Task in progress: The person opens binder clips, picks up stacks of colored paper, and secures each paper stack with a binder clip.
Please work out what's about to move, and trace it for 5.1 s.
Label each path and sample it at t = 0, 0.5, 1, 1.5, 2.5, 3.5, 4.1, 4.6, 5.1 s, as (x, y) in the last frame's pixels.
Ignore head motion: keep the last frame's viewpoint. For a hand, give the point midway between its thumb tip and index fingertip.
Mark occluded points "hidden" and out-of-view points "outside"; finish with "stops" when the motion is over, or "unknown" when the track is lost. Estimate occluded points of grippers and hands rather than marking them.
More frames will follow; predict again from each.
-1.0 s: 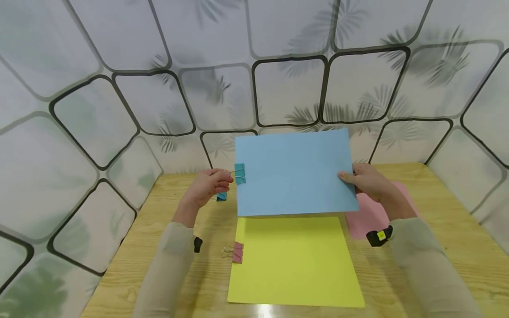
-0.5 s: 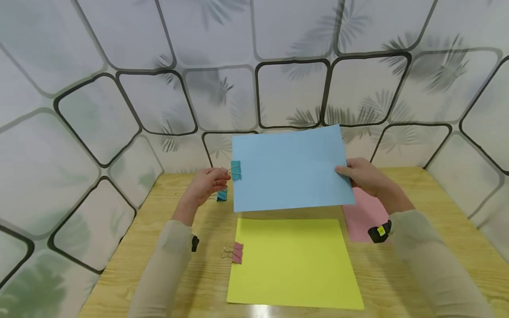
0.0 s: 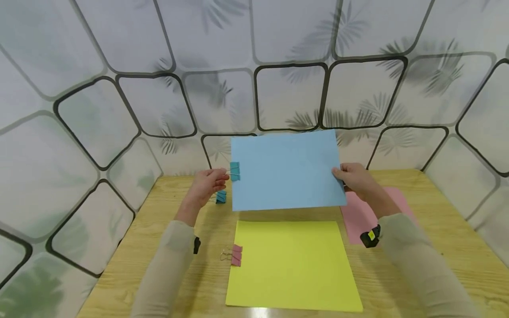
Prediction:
blue paper stack: (287, 171) (287, 174) (289, 174) (289, 184) (290, 189) (287, 191) stops
teal binder clip: (235, 171) (236, 173) (239, 173) (243, 180) (245, 183) (244, 186) stops
left hand: (225, 170) (228, 173) (231, 173) (234, 180) (237, 185) stops
right hand: (331, 174) (330, 177) (331, 177) (331, 187) (330, 194) stops

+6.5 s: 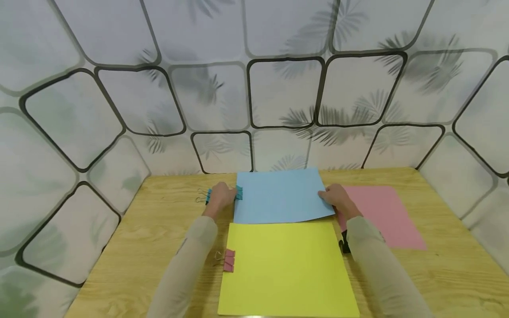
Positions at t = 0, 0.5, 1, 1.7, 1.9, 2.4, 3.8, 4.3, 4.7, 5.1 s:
left hand: (232, 194) (232, 194) (232, 194) (222, 190) (226, 195) (233, 206) unknown
right hand: (323, 193) (322, 195) (322, 192) (322, 196) (323, 201) (318, 208) (311, 213) (337, 201) (353, 201) (362, 205)

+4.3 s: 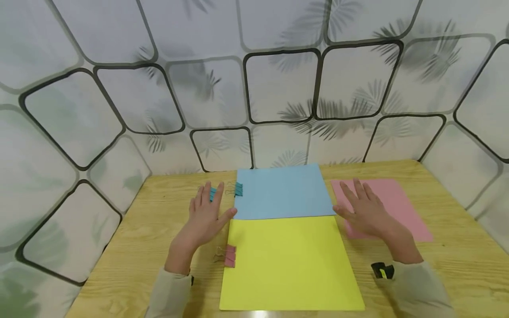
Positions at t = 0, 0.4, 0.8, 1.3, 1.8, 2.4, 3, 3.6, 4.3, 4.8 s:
pink paper stack: (379, 208) (379, 208) (379, 208) (379, 208) (379, 208) (378, 208) (383, 205) (390, 203) stops
right hand: (337, 195) (354, 194) (363, 198) (368, 204) (372, 209) (375, 210) (381, 208) (389, 207) stops

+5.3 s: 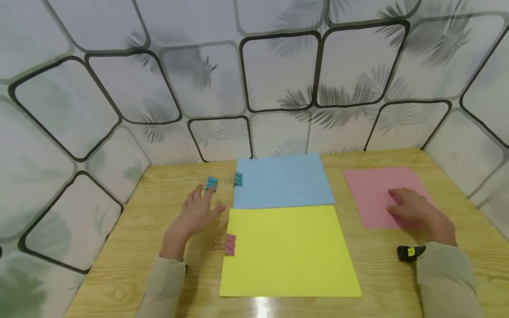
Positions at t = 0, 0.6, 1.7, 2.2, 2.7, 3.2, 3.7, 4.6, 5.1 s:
blue binder clip: (212, 184) (212, 184) (212, 184) (213, 184) (211, 185) (210, 188) (209, 191) (214, 200) (212, 199)
left hand: (219, 195) (210, 180) (207, 173) (209, 175) (207, 180) (208, 187) (206, 191) (203, 193) (203, 201)

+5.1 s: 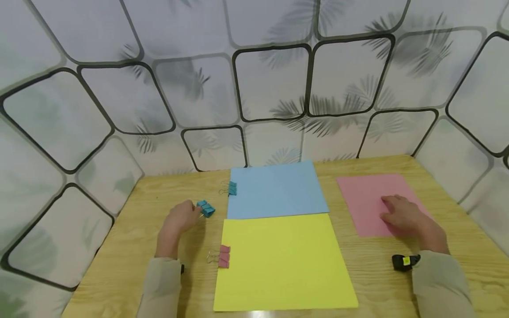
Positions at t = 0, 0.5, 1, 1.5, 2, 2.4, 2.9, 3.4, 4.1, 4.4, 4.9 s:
blue binder clip: (206, 208) (203, 205) (192, 180) (190, 185) (195, 180) (195, 179) (175, 182) (172, 175) stops
left hand: (197, 211) (192, 200) (180, 185) (187, 181) (187, 183) (190, 180) (176, 178) (170, 172) (163, 176) stops

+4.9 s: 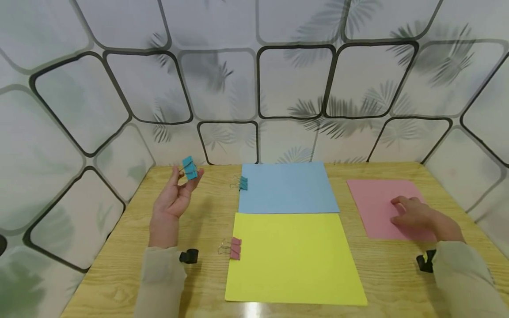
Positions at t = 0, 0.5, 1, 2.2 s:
blue binder clip: (189, 168) (196, 182) (203, 172) (193, 158)
left hand: (181, 168) (185, 172) (192, 170) (190, 164)

